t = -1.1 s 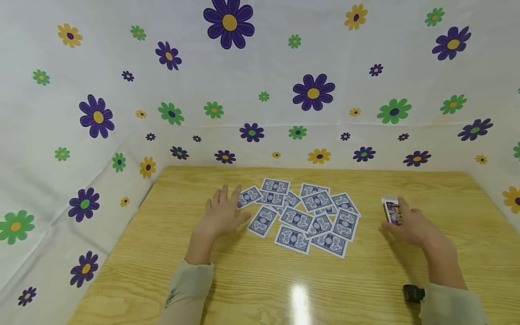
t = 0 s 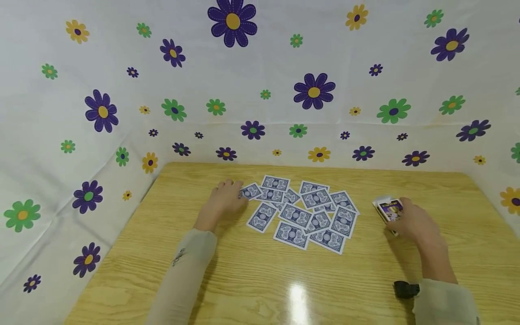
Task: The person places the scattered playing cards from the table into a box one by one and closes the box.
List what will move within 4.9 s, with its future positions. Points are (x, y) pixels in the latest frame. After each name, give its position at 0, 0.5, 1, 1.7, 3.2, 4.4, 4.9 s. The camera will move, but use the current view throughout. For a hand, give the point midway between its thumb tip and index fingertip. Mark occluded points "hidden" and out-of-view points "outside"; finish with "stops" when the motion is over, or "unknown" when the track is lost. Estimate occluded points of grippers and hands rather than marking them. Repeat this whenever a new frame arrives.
purple playing card box: (391, 210) (389, 207) (387, 205) (377, 206) (337, 220) stops
blue-backed playing card: (249, 192) (249, 192) (249, 194) (244, 195) (296, 195) (299, 203) (299, 203)
left hand: (237, 188) (238, 190) (239, 196) (234, 196) (273, 192) stops
right hand: (379, 209) (377, 206) (373, 204) (363, 205) (325, 216) stops

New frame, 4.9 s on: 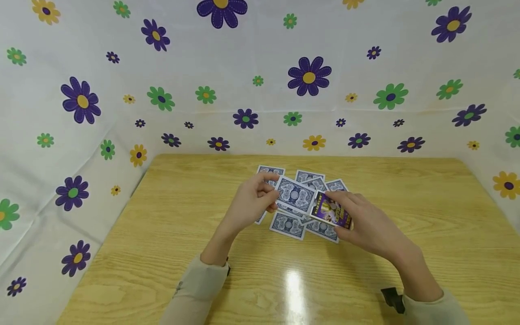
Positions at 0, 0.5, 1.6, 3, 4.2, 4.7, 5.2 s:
blue-backed playing card: (259, 218) (259, 218) (259, 218) (262, 204) (260, 208) (259, 212) (256, 211)
left hand: (270, 184) (275, 187) (291, 198) (254, 203) (248, 207) (244, 215) (243, 205)

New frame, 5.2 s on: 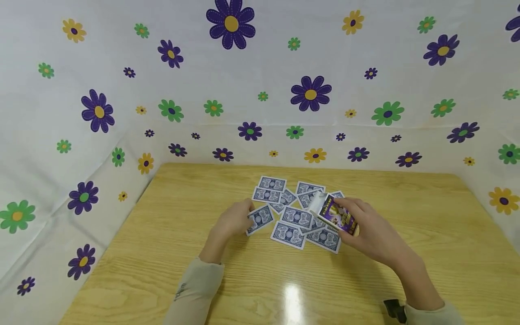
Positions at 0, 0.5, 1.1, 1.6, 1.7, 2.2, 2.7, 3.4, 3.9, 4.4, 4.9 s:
purple playing card box: (337, 215) (336, 215) (333, 218) (332, 219) (332, 219) (331, 221) (330, 222) (327, 227) (326, 225) (330, 218) (330, 218)
blue-backed playing card: (258, 219) (263, 213) (276, 204) (290, 196) (291, 198) (295, 204) (296, 208) (297, 211) (302, 211) (307, 205) (308, 203)
left hand: (245, 214) (251, 198) (259, 189) (269, 195) (270, 196) (271, 197) (273, 198) (273, 202) (277, 203) (272, 200) (277, 224)
right hand: (323, 214) (322, 214) (319, 216) (319, 217) (319, 217) (318, 219) (317, 219) (314, 223) (313, 223) (317, 217) (317, 217)

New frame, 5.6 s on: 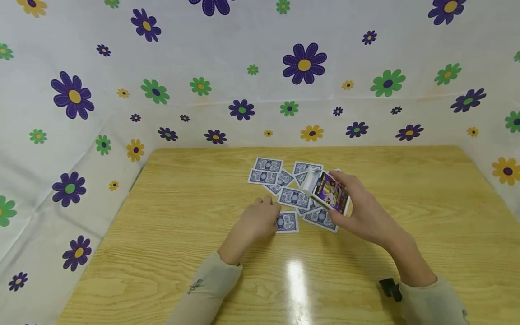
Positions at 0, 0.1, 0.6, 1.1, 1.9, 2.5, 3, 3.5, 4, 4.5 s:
purple playing card box: (331, 193) (331, 192) (331, 192) (332, 192) (332, 192) (332, 191) (332, 175) (330, 185) (327, 191) (324, 192)
blue-backed playing card: (284, 221) (283, 221) (283, 223) (282, 226) (279, 226) (273, 210) (274, 176) (278, 168) (284, 174) (280, 172)
left hand: (266, 217) (265, 217) (266, 221) (267, 224) (264, 217) (261, 195) (252, 165) (254, 165) (260, 168) (255, 167)
right hand: (319, 191) (319, 191) (320, 190) (319, 190) (319, 191) (320, 189) (318, 175) (316, 183) (314, 188) (312, 193)

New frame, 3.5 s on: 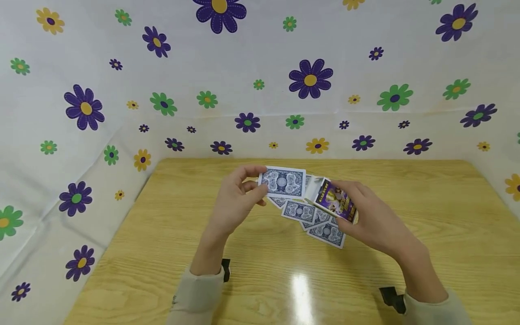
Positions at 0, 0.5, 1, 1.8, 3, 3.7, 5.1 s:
purple playing card box: (336, 200) (333, 207) (329, 208) (328, 211) stops
blue-backed playing card: (283, 182) (289, 189) (285, 186) (289, 194) (298, 198) (302, 200) hidden
left hand: (259, 179) (265, 182) (260, 181) (266, 185) (281, 193) (287, 199) (296, 207)
right hand: (322, 198) (320, 204) (317, 208) (315, 209) (312, 211) stops

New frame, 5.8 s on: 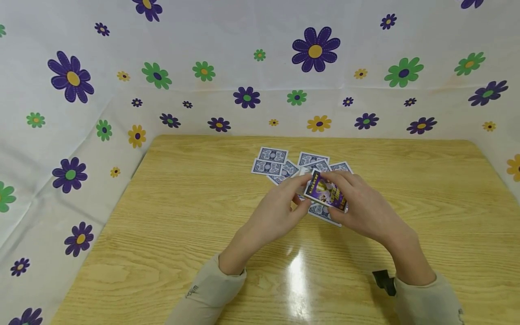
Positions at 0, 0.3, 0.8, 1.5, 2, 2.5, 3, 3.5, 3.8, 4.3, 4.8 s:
purple playing card box: (326, 191) (326, 191) (328, 190) (328, 189) (331, 187) (330, 188) (330, 188) (333, 187) (334, 187) (344, 184) (341, 186)
blue-backed playing card: (273, 155) (273, 155) (273, 155) (273, 155) (277, 156) (275, 156) (276, 156) (276, 159) (274, 164) (270, 161) (285, 171)
left hand: (300, 187) (299, 187) (287, 175) (262, 156) (264, 152) (261, 155) (261, 158) (262, 161) (261, 165) (258, 157) (270, 165)
right hand: (313, 191) (313, 191) (314, 190) (314, 188) (317, 186) (316, 187) (317, 187) (320, 186) (321, 186) (331, 182) (328, 184)

